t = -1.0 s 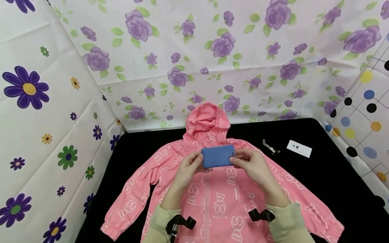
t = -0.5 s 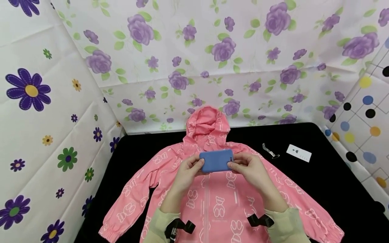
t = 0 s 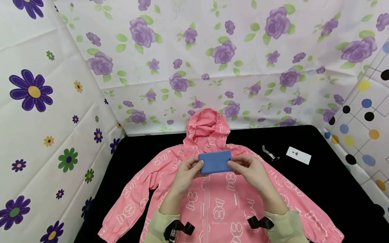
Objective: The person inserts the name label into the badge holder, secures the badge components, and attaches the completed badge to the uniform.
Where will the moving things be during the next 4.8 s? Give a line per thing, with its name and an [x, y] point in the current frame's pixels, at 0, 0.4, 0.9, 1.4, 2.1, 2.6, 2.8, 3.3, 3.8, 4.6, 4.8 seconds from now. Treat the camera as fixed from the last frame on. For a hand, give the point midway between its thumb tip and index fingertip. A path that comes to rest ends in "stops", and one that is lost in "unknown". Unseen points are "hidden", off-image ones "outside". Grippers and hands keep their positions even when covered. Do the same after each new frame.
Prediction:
blue badge holder frame with clear window: [215, 163] [215, 164] [216, 165] [216, 165] [215, 165] [213, 165] [212, 164] [210, 163] [206, 160] stops
solid blue badge back cover: [215, 162] [216, 163] [217, 165] [217, 165] [216, 165] [220, 164] [223, 162] [230, 159] [237, 151] [233, 167] [233, 168]
left hand: [203, 159] [204, 161] [205, 163] [204, 162] [204, 163] [203, 162] [202, 161] [200, 160] [195, 158] stops
right hand: [226, 160] [226, 160] [226, 163] [226, 164] [225, 163] [227, 160] [230, 159] [238, 153] [244, 149] [237, 163] [237, 165]

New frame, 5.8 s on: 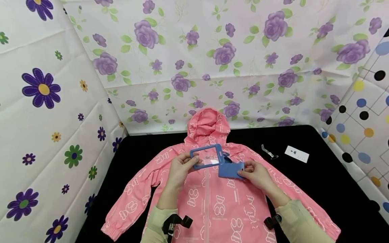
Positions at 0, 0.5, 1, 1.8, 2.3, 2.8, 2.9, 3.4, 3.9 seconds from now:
right hand: [236, 167] [238, 167] [239, 167] [240, 168] [251, 164] [263, 162] [265, 161] [273, 160] [275, 159]

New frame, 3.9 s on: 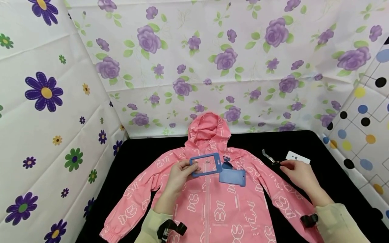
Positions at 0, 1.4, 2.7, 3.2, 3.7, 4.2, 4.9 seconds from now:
white printed name card: [298, 158] [292, 154] [292, 155] [291, 154] hidden hidden [292, 154]
right hand: [276, 164] [285, 156] [285, 160] [285, 156] [283, 155] [285, 159] [290, 159]

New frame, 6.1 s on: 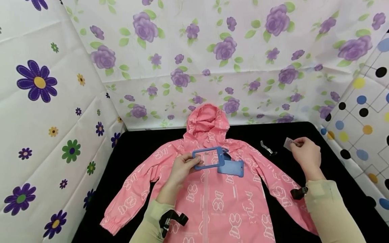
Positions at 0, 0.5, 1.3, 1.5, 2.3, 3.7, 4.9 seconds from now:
blue badge holder frame with clear window: [208, 159] [210, 158] [211, 160] [212, 160] [214, 161] [218, 163] [222, 164]
white printed name card: [291, 144] [280, 141] [252, 150] [248, 153] [237, 159] [230, 162] [224, 163]
left hand: [198, 157] [199, 157] [200, 157] [201, 158] [204, 159] [208, 160] [211, 162]
right hand: [288, 142] [283, 138] [254, 149] [249, 151] [238, 157] [232, 159] [228, 161]

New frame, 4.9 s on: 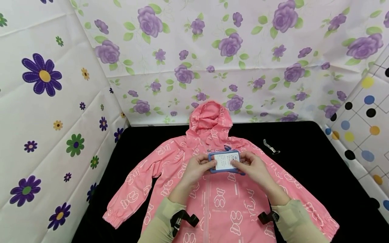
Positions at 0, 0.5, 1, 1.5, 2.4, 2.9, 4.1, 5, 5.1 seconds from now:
solid blue badge back cover: [235, 171] [235, 171] [235, 171] [235, 171] [235, 171] [234, 167] [241, 153] stops
white printed name card: [227, 161] [224, 161] [223, 161] [222, 162] [216, 158] stops
right hand: [230, 159] [229, 160] [228, 160] [227, 160] [238, 156] [235, 163] [245, 151] [246, 146] [245, 146]

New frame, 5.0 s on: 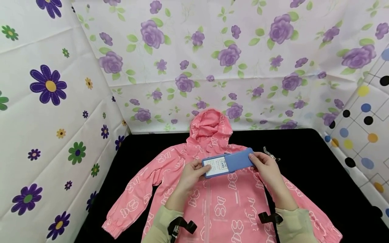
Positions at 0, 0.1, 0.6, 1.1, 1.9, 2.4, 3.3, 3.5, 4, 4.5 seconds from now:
solid blue badge back cover: [240, 160] [240, 161] [240, 161] [240, 160] [240, 161] [238, 162] [237, 163] [235, 163] [230, 165] [227, 165]
right hand: [246, 153] [246, 154] [246, 154] [246, 154] [246, 154] [244, 155] [247, 154] [245, 155] [240, 158] [237, 160]

